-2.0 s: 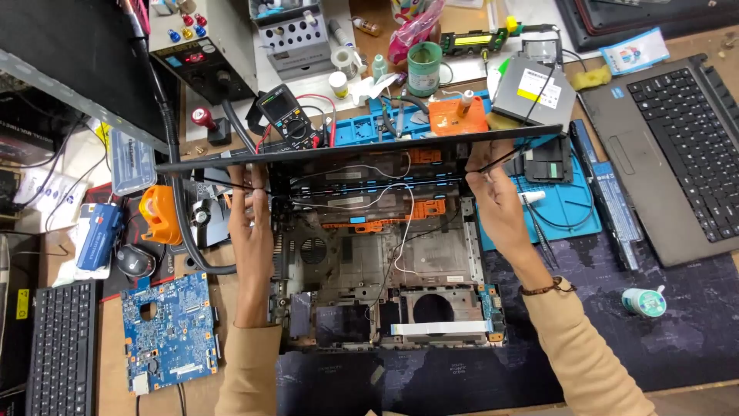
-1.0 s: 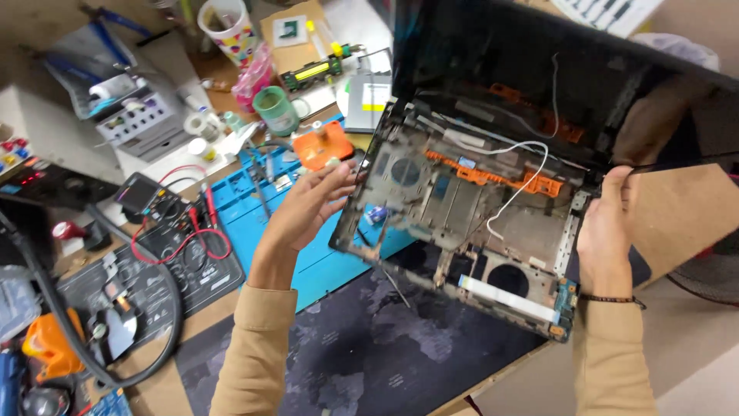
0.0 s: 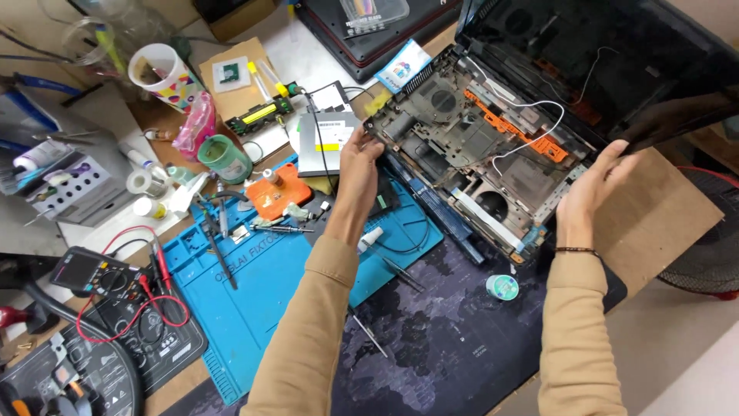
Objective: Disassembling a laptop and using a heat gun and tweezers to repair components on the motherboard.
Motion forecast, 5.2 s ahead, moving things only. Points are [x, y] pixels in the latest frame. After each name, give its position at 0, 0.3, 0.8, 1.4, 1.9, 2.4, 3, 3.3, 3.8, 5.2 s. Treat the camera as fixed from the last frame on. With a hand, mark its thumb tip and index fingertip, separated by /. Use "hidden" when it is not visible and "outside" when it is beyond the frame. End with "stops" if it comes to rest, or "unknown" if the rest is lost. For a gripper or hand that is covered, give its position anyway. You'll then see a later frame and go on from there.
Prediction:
open laptop chassis with screen: [499, 141] [509, 123] [515, 117] [356, 225] stops
left hand: [381, 148]/[377, 119] [395, 132]/[369, 116] [412, 120]/[385, 97] [426, 165]/[427, 142] [365, 239]/[376, 234] [293, 274]/[314, 276] [256, 308]/[268, 322] [125, 399]/[145, 407] outside outside
right hand: [624, 147]/[648, 147] [626, 139]/[653, 140] [622, 136]/[652, 143] [634, 145]/[659, 137] [446, 235]/[446, 235] [370, 319]/[358, 306] [330, 284]/[333, 274] [178, 406]/[177, 403] outside outside

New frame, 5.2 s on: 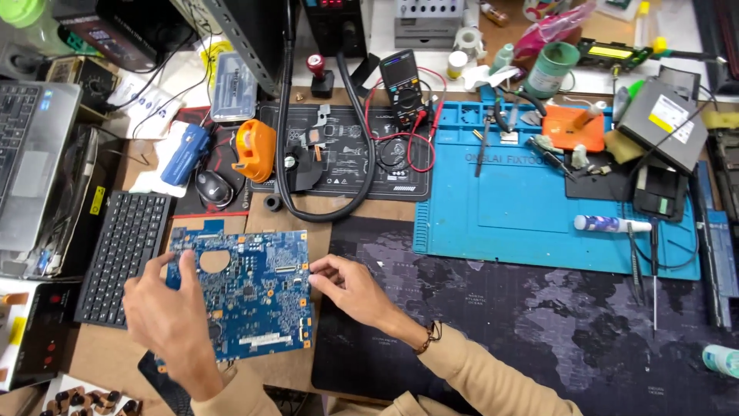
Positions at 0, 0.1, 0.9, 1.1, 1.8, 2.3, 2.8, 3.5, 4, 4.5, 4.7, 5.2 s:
blue motherboard: [240, 294] [244, 291] [479, 232] stops
metal tweezers: [635, 261] [635, 261] [635, 261] [635, 261] [635, 249] [558, 183] [545, 187] [545, 192] [540, 194] [481, 165] [472, 166] [419, 182]
small amber flux bottle: [588, 116] [588, 116] [588, 116] [588, 116] [588, 116] [588, 116] [588, 116] [588, 116] [588, 116] [588, 116] [591, 113] [572, 185]
left hand: [191, 253]/[167, 257] [193, 252]/[168, 254] [446, 213]/[423, 191] [448, 213]/[426, 191] [492, 232]/[487, 209] [491, 240]/[489, 214] [490, 243]/[490, 218] [490, 242]/[490, 218] [493, 198]/[508, 184] [476, 188]/[477, 177] [475, 186]/[477, 177] [442, 193]/[445, 184]
right hand: [311, 278]/[307, 275] [315, 278]/[312, 272] [537, 232]/[540, 221] [537, 232]/[540, 222] [634, 259]/[643, 249] [568, 182]/[566, 178] [559, 183]/[564, 183] [549, 189]/[554, 189] [530, 190]/[539, 190] [590, 120]/[614, 101] [589, 111]/[603, 106] [574, 187]/[568, 178]

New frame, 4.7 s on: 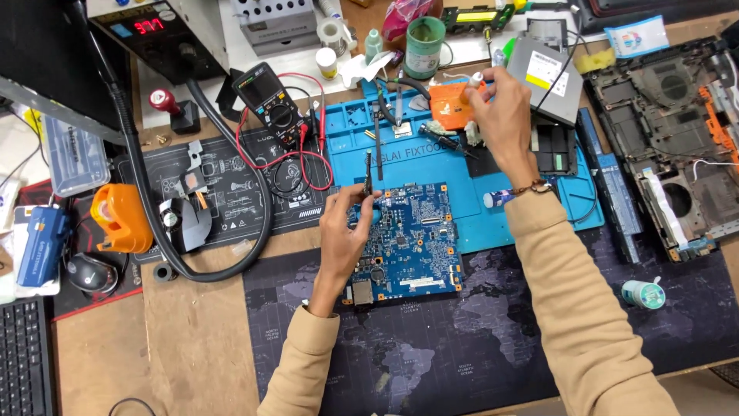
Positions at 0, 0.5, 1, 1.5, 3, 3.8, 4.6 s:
metal tweezers: [368, 176] [316, 211] stops
small amber flux bottle: [473, 86] [469, 172] [405, 227] stops
left hand: [373, 200]/[373, 190] [340, 218]/[341, 208] [346, 220]/[345, 210] stops
right hand: [468, 87]/[479, 79] [465, 179]/[460, 169] [402, 234]/[398, 216] [402, 236]/[401, 225] stops

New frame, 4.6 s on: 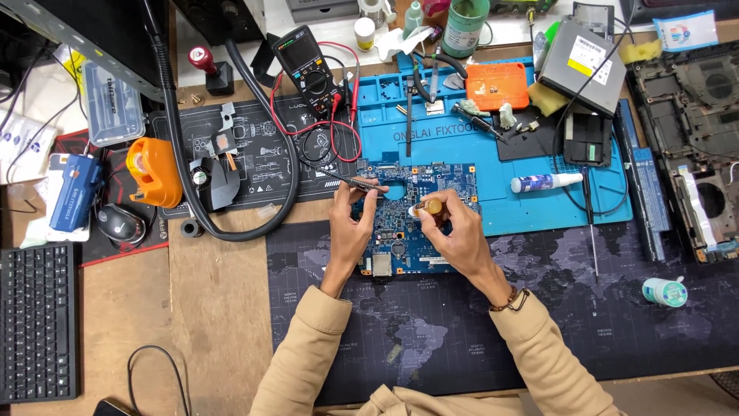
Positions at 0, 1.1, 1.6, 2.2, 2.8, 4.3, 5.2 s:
metal tweezers: [349, 180] [352, 181] [353, 180] [352, 181] [353, 182] [474, 172] [274, 121]
small amber flux bottle: [427, 207] [418, 205] [418, 206] [428, 206] [424, 209] hidden [535, 166]
left hand: [374, 192]/[375, 181] [371, 191]/[370, 181] [371, 191]/[370, 179] [372, 192]/[371, 180] [372, 193]/[374, 181] [466, 188]/[475, 175] [225, 117]/[221, 104]
right hand: [424, 213]/[425, 203] [411, 211]/[414, 200] [412, 214]/[414, 202] [420, 211]/[423, 201] [420, 216]/[421, 206] [500, 184]/[507, 150] [259, 123]/[250, 116]

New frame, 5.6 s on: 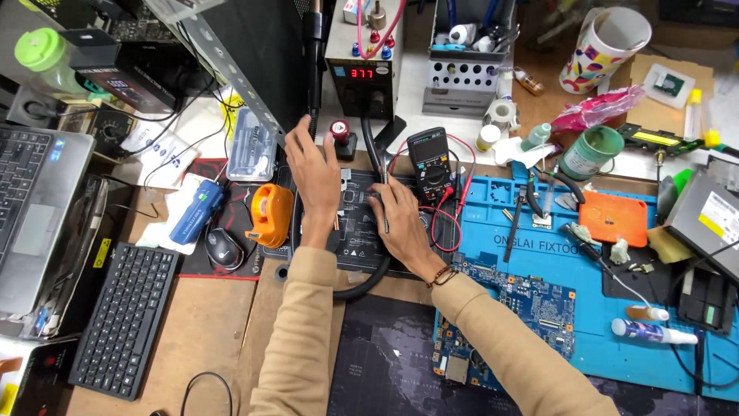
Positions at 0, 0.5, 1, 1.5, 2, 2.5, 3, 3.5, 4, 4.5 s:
metal tweezers: [385, 199] [387, 199] [382, 206] [564, 344] [585, 402] outside outside [595, 356] [591, 349] [589, 343]
black heat gun with hose: [313, 58] [307, 54] [279, 102] [392, 219] [539, 390] outside [555, 386] [530, 350] [532, 334] [553, 350]
left hand: [325, 133]/[311, 118] [311, 89]/[302, 94] [270, 149]/[258, 147] [337, 237]/[319, 211] [514, 351]/[531, 336] [531, 392]/[556, 378] [543, 357]/[540, 314] [535, 337]/[535, 323] [539, 330]/[539, 326] [562, 343]/[560, 343]
right hand: [369, 200]/[370, 193] [374, 199]/[371, 193] [363, 213]/[369, 209] [548, 313]/[521, 310] [543, 375]/[553, 382] [592, 387]/outside [651, 412]/outside [560, 347]/[559, 326] [570, 337]/[565, 323] [560, 338]/[567, 332]

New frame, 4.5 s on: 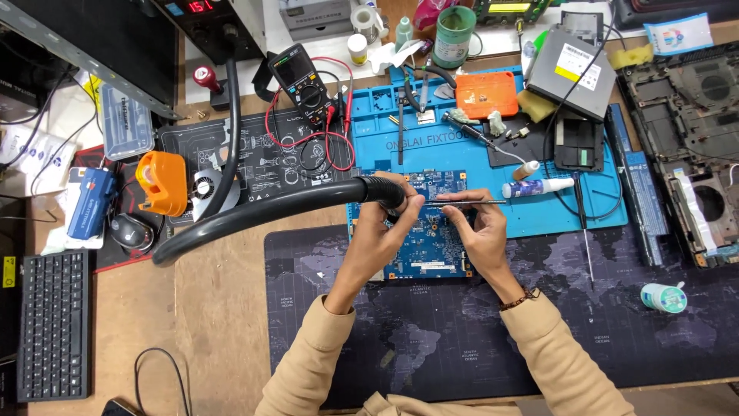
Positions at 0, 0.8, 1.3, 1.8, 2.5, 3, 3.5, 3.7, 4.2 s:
metal tweezers: [465, 202] [462, 204] [459, 205] [454, 215] stops
right hand: [442, 207]/[446, 199] [439, 208]/[445, 201] [439, 212]/[442, 205] [432, 222]/[433, 214] stops

